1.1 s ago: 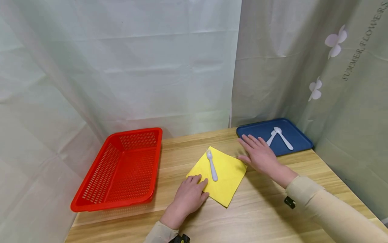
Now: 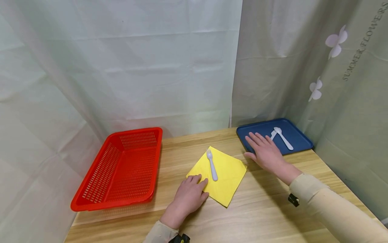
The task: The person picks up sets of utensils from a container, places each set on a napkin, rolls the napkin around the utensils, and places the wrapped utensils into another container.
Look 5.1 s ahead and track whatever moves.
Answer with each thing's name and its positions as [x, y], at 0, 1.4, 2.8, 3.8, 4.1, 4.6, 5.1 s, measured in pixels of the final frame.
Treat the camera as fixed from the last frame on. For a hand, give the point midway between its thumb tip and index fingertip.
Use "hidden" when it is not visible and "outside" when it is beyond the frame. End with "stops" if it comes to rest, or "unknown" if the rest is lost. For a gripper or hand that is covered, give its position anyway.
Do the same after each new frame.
right hand: [240, 146] [248, 143] [258, 141] [267, 140] [269, 140] [274, 141] [277, 144]

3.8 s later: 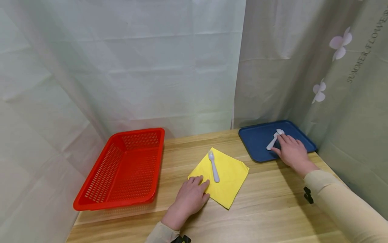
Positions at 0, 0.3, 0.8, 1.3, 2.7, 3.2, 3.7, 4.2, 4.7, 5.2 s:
white plastic spoon: [286, 139] [286, 139] [286, 139] [286, 140] [284, 140] [285, 139] [284, 138] [280, 137] [276, 136] [273, 137]
right hand: [269, 142] [272, 141] [276, 143] [280, 146] [285, 147] [285, 147] [286, 147] [281, 146] [277, 145] [274, 146]

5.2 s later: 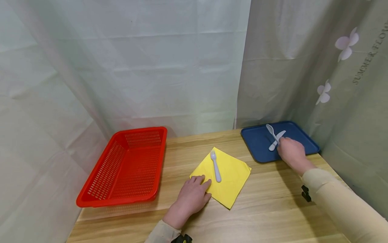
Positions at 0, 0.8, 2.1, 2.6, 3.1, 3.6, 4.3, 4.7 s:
white plastic spoon: [276, 138] [268, 138] [261, 139] [259, 141] [255, 143] [253, 144] [248, 147] [245, 147]
right hand: [276, 147] [267, 148] [260, 148] [258, 148] [254, 149] [251, 150] [246, 152] [243, 154]

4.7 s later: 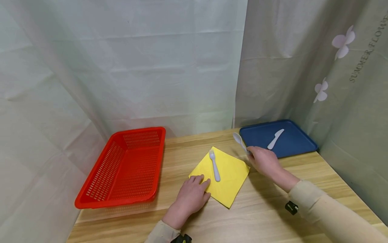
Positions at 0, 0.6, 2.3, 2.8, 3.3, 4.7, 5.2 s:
white plastic spoon: [244, 146] [238, 152] [223, 163] stops
right hand: [242, 154] [235, 158] [219, 165] [218, 165] [216, 165] [217, 174] [217, 176]

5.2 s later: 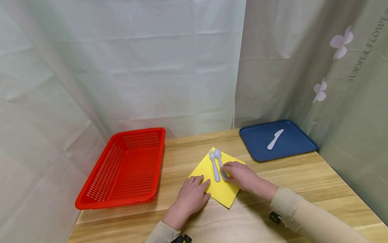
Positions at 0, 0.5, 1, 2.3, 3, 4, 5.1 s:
right hand: [217, 176] [217, 176] [217, 176] [223, 159] [234, 150] [245, 144] [255, 141]

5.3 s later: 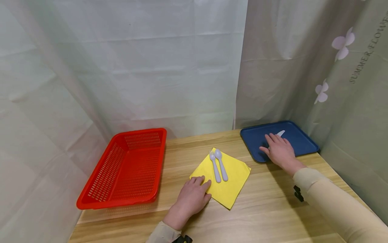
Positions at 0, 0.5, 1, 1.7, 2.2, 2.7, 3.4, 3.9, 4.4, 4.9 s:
white plastic knife: [277, 138] [277, 138] [276, 140] [277, 140] [277, 141] [272, 140] [269, 142] [268, 141] [266, 141] [264, 140]
right hand: [258, 142] [260, 145] [260, 148] [263, 149] [265, 150] [266, 150] [267, 147] [268, 150] [267, 151] [264, 150]

